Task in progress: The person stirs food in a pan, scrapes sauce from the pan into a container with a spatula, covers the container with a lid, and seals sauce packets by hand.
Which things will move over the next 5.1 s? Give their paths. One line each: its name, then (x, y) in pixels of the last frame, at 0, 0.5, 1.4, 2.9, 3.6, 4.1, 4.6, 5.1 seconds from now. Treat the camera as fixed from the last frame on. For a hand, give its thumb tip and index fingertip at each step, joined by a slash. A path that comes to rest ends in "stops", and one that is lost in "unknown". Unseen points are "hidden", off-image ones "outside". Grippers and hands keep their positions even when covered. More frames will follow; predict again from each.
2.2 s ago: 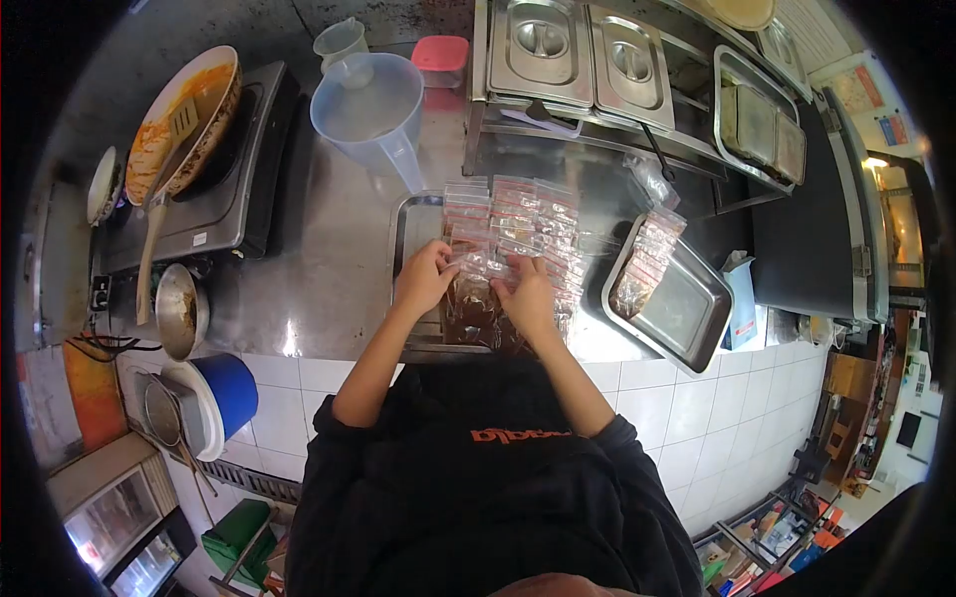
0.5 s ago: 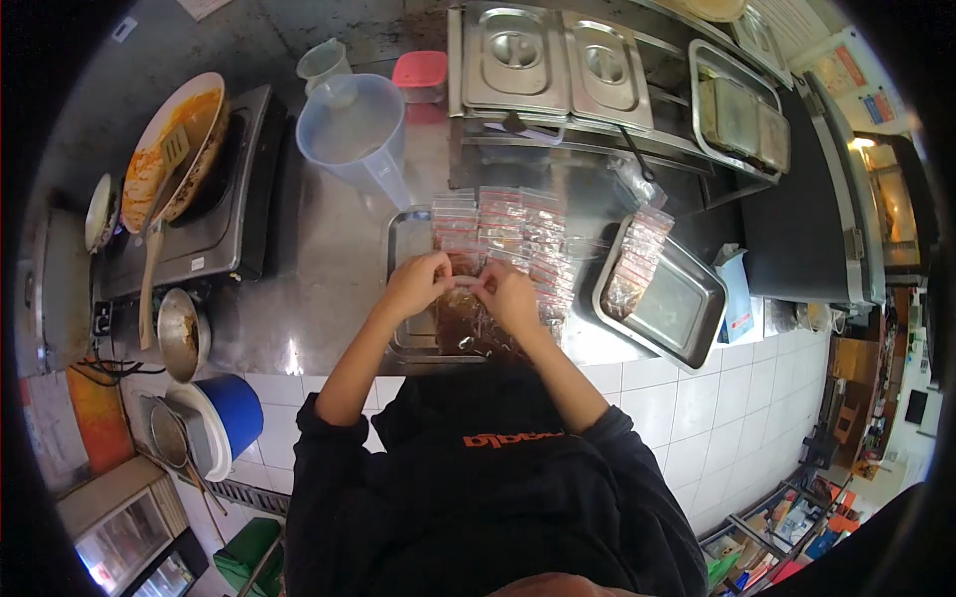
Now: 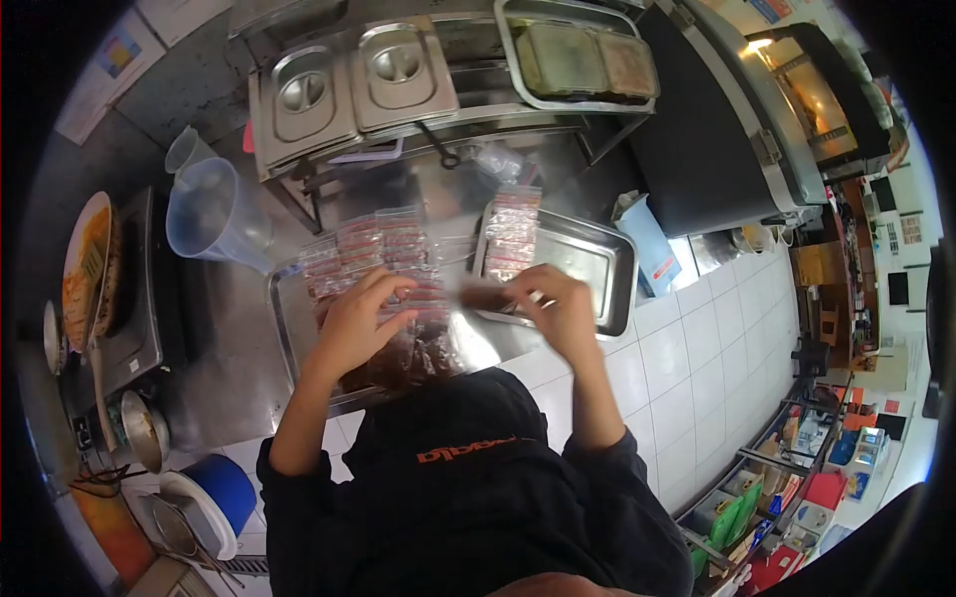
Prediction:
zip packet of brown sauce: (484, 296) (554, 230) (550, 214) stops
zip packets of brown sauce: hidden (352, 350) (344, 360) (335, 321) (335, 401) (345, 355) (343, 366) (325, 399)
left hand: (408, 316)/(407, 288) (346, 314)/(341, 292) (333, 345)/(330, 338) (325, 290)/(320, 285) (316, 411)/(317, 408) (320, 343)/(309, 338) (318, 360)/(314, 347) (323, 348)/(326, 345)
right hand: (515, 293)/(513, 289) (569, 218)/(572, 215) (398, 340)/(403, 318) (349, 292)/(353, 285) (343, 388)/(340, 384) (350, 333)/(350, 320) (347, 348)/(351, 339) (338, 396)/(330, 389)

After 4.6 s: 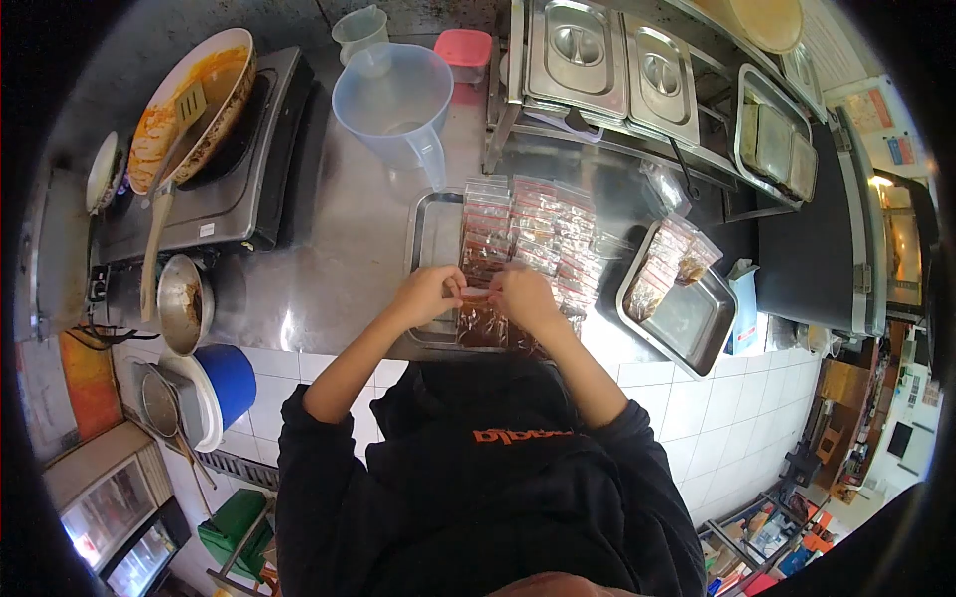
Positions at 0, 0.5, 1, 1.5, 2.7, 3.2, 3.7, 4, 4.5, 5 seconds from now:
zip packets of brown sauce: (480, 316) (470, 346) (497, 321) (705, 333) (690, 260) stops
zip packets of brown sauce: hidden hidden hidden (503, 297) (503, 297) (503, 297) (482, 306) (478, 298) (480, 280) (481, 270)
left hand: (458, 301)/(458, 287) (470, 291)/(472, 289) (486, 315)/(485, 307) (703, 329)/(702, 321) (694, 299)/(689, 291) (646, 326)/(653, 301) (470, 279)/(461, 258) (464, 258)/(462, 249) (469, 246)/(466, 245) (471, 234)/(470, 236)
right hand: (494, 301)/(502, 294) (491, 348)/(485, 338) (506, 321)/(512, 308) (712, 340)/(719, 335) (705, 258)/(704, 254) (674, 280)/(688, 270) (494, 286)/(497, 271) (490, 289)/(496, 284) (495, 269)/(504, 257) (488, 262)/(500, 259)

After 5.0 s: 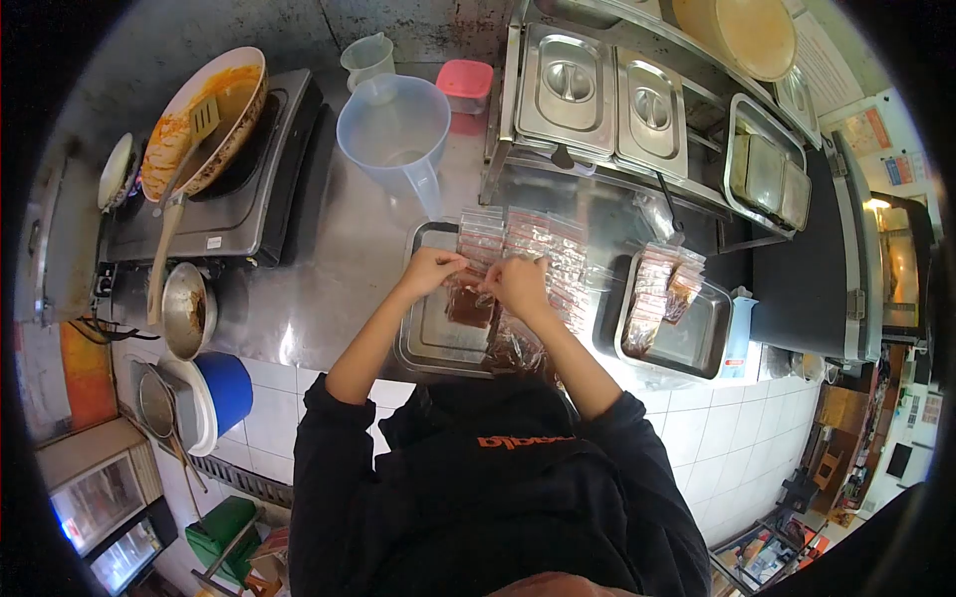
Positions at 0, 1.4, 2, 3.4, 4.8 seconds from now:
zip packets of brown sauce: (472, 298) (478, 283) (490, 278) (682, 309) (675, 322)
left hand: (464, 264)/(464, 265) (467, 249)/(465, 248) (475, 279)/(473, 273) (677, 349)/(685, 322) (471, 213)/(466, 202)
right hand: (479, 291)/(491, 288) (487, 271)/(499, 262) (498, 274)/(509, 260) (698, 287)/(711, 274) (493, 241)/(496, 234)

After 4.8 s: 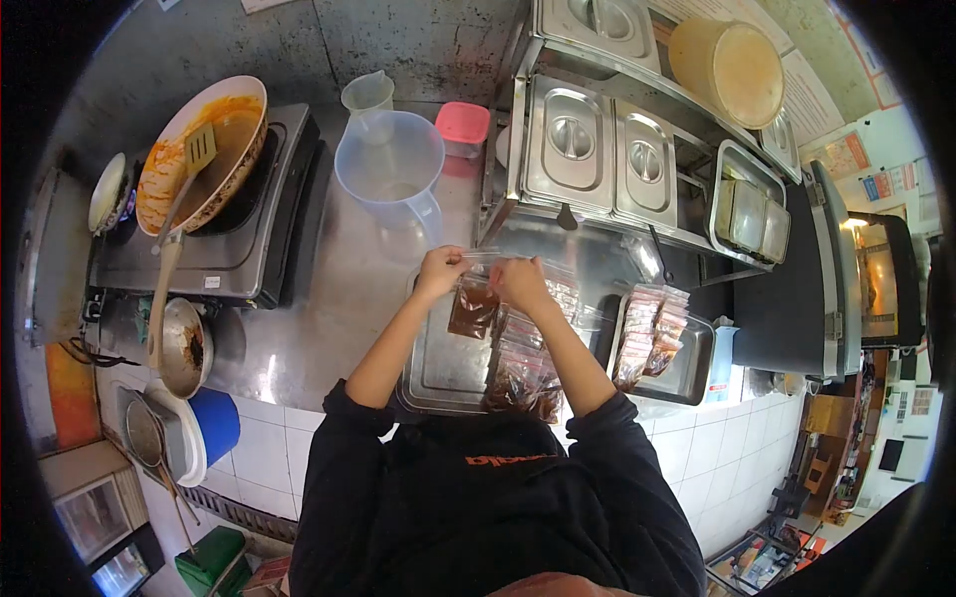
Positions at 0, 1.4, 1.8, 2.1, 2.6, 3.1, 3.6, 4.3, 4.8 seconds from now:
zip packets of brown sauce: (475, 303) (470, 305) (473, 297) (492, 356) (520, 395) (530, 403) (662, 380) (657, 373) (658, 373)
zip packets of brown sauce: hidden hidden hidden hidden hidden hidden (673, 418) (673, 418) (598, 418)
left hand: (469, 259)/(464, 248) (461, 264)/(457, 269) (465, 286)/(463, 284) (485, 354)/(481, 345) (517, 381)/(511, 370) (530, 390)/(526, 381) (666, 369)/(661, 363) (676, 433)/(673, 413) (525, 379)/(526, 360)
right hand: (492, 288)/(495, 282) (482, 296)/(488, 292) (480, 282)/(490, 272) (506, 365)/(515, 354) (530, 388)/(544, 380) (552, 409)/(562, 401) (677, 372)/(682, 367) (678, 368)/(693, 347) (563, 414)/(577, 406)

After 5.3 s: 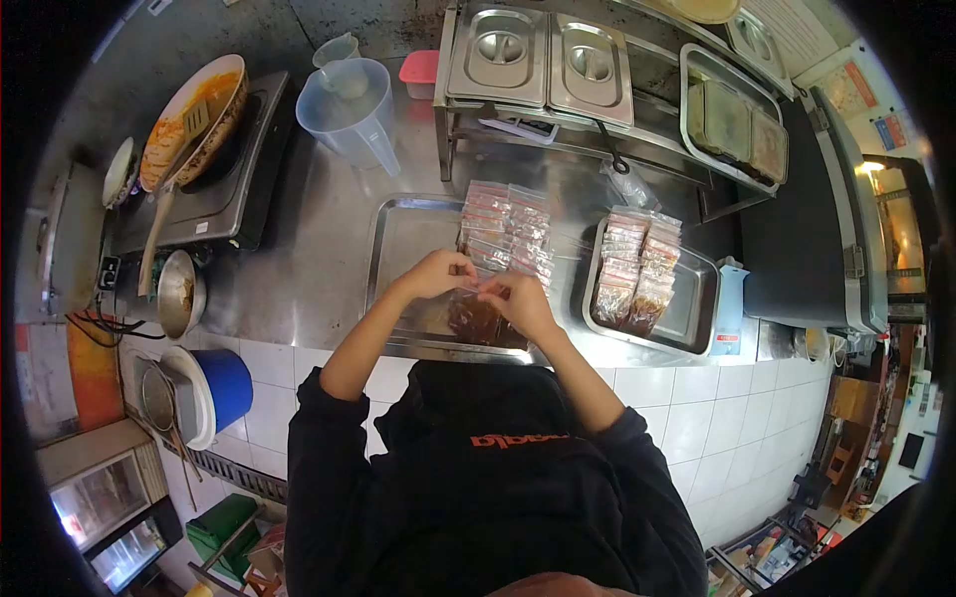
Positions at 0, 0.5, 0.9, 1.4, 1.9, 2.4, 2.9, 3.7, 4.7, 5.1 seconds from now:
zip packets of brown sauce: (475, 312) (472, 308) (456, 351) (460, 332) (469, 326) (480, 308) (480, 331) (469, 331) (478, 314) (564, 314)
left hand: (474, 284)/(469, 282) (474, 276)/(470, 280) (474, 288)/(474, 285) (469, 293)/(465, 297) (484, 298)/(481, 305) (475, 276)/(480, 284) (466, 329)/(467, 326) (459, 327)/(458, 318) (459, 313)/(457, 304) (543, 309)/(543, 301)
right hand: (482, 307)/(482, 296) (491, 301)/(501, 288) (478, 348)/(479, 342) (480, 341)/(472, 328) (490, 327)/(487, 321) (497, 299)/(493, 287) (500, 319)/(503, 307) (487, 342)/(497, 337) (491, 315)/(503, 299) (573, 324)/(580, 313)

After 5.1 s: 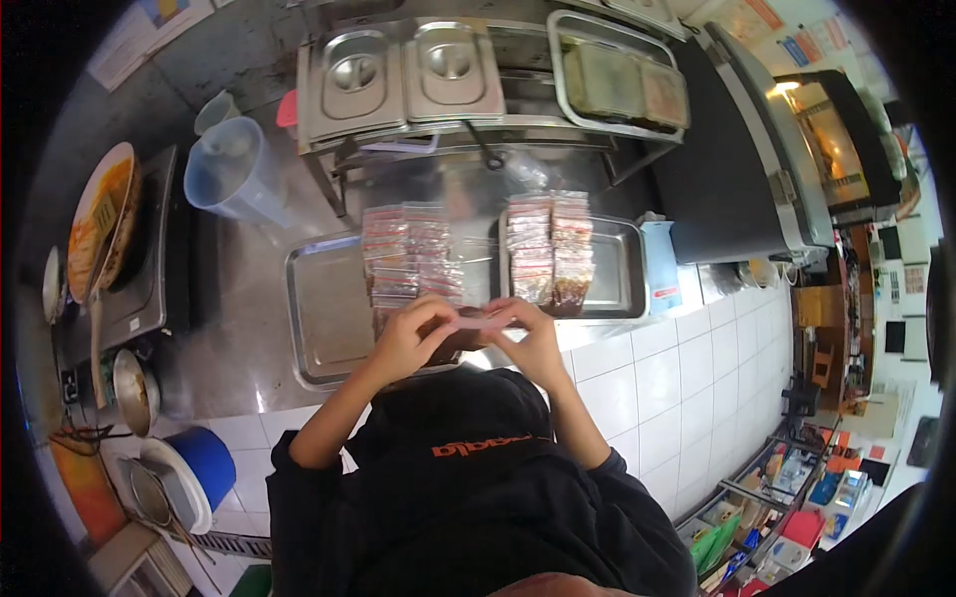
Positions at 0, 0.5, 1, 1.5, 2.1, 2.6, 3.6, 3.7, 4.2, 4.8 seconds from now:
zip packets of brown sauce: (469, 330) (584, 286) (579, 283) (572, 273) (571, 287) (571, 287) (571, 287) (571, 287) hidden hidden
zip packets of brown sauce: hidden (400, 333) (400, 333) (400, 333) (397, 335) (390, 324) (393, 310) (397, 309) (543, 293) (532, 286)
left hand: (452, 327)/(449, 319) (586, 276)/(587, 266) (596, 337)/(585, 317) (578, 312)/(576, 292) (381, 324)/(369, 308) (375, 306)/(372, 301) (383, 297)/(384, 293) (393, 304)/(392, 299) (546, 275)/(535, 271) (559, 340)/(549, 315)
right hand: (485, 333)/(490, 320) (584, 279)/(595, 263) (591, 288)/(599, 267) (580, 263)/(601, 244) (412, 321)/(413, 302) (399, 309)/(404, 302) (401, 290)/(408, 283) (416, 293)/(422, 284) (540, 277)/(547, 272) (550, 279)/(552, 275)

